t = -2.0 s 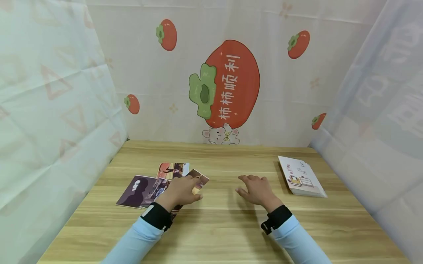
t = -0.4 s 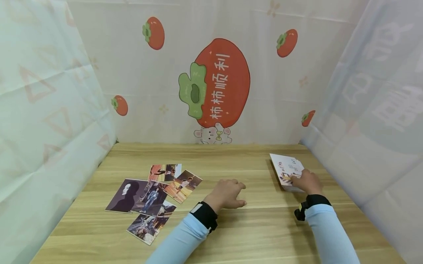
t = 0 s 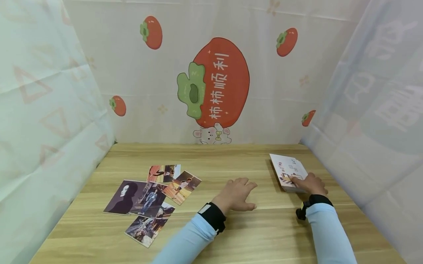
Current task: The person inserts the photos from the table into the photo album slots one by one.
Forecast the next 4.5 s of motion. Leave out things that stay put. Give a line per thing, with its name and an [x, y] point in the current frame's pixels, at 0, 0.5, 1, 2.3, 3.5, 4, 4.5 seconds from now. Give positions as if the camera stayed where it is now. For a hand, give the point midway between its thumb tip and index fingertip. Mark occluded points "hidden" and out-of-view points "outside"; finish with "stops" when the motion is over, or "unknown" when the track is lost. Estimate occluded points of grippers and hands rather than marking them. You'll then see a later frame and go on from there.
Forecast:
white photo album: [290, 172] [290, 172] [288, 175] [285, 174] [268, 157] [244, 161] [229, 179]
left hand: [253, 196] [255, 201] [252, 200] [247, 198] [219, 180] [194, 186] [186, 198]
right hand: [299, 178] [300, 180] [296, 187] [298, 180] [277, 164] [256, 168] [242, 184]

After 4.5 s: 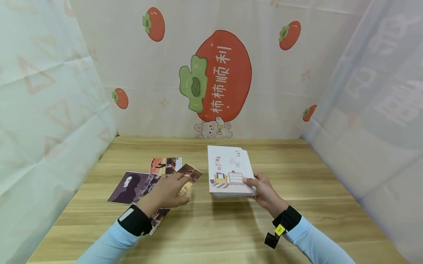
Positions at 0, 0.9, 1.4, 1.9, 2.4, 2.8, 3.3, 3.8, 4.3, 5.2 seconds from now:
white photo album: [231, 172] [221, 198] [221, 202] stops
left hand: [188, 190] [186, 201] [187, 204] [188, 206] [197, 211] [210, 228] [211, 226] [211, 224] [210, 224] [211, 213]
right hand: [242, 177] [234, 202] [235, 209] [234, 208] [236, 203] [238, 216] stops

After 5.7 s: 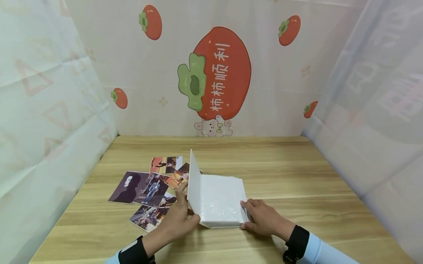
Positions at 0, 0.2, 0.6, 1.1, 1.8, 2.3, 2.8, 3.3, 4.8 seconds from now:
white photo album: [217, 199] [214, 200] [207, 200] [205, 203] [208, 211] stops
left hand: [189, 200] [185, 199] [169, 193] [162, 208] [165, 229] [167, 233] [166, 221] [145, 190] [140, 198]
right hand: [239, 215] [238, 215] [239, 215] [243, 219] [246, 224] stops

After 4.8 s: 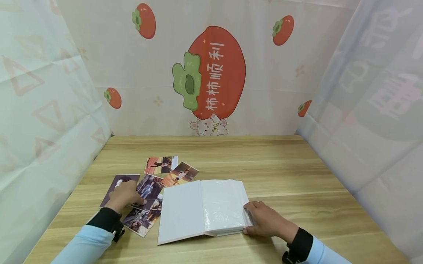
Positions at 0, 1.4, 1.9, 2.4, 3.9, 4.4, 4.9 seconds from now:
photo of person in blue outfit: [148, 192] [142, 186] [147, 181] [160, 169] [210, 184] [211, 186] [219, 177]
left hand: [135, 198] [126, 189] [132, 186] [147, 175] [198, 188] [198, 189] [200, 190]
right hand: [241, 221] [241, 220] [241, 220] [241, 217] [222, 172] [220, 175] [230, 167]

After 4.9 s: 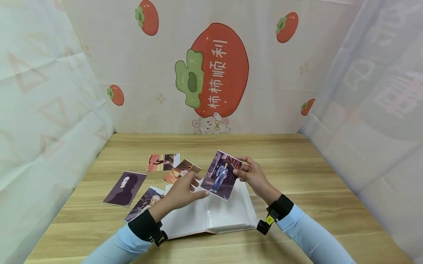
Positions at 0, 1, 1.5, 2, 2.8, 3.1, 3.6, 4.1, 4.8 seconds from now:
photo of person in blue outfit: [221, 175] [233, 156] [228, 163] [222, 159] [221, 169] [223, 171] [222, 173] [221, 180] [221, 186]
left hand: [202, 188] [216, 227] [219, 231] stops
right hand: [232, 165] [243, 150] [237, 155] [232, 158] [229, 161] [230, 161] [227, 163] [225, 170] [224, 173]

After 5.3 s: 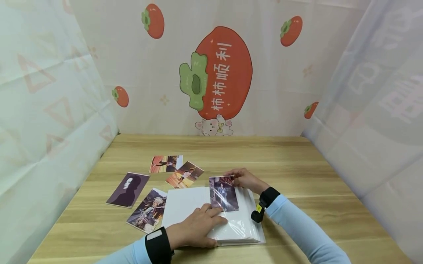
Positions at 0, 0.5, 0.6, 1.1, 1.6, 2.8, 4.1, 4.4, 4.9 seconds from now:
photo of person in blue outfit: [223, 194] [224, 199] [224, 200] [223, 206] [223, 207] [223, 207] [219, 200] [216, 200] hidden
left hand: [220, 235] [221, 235] [221, 234] [221, 234] [221, 234] [221, 234] [220, 224] [216, 225] [204, 217]
right hand: [226, 180] [223, 184] [223, 186] [224, 190] [223, 188] [244, 209] stops

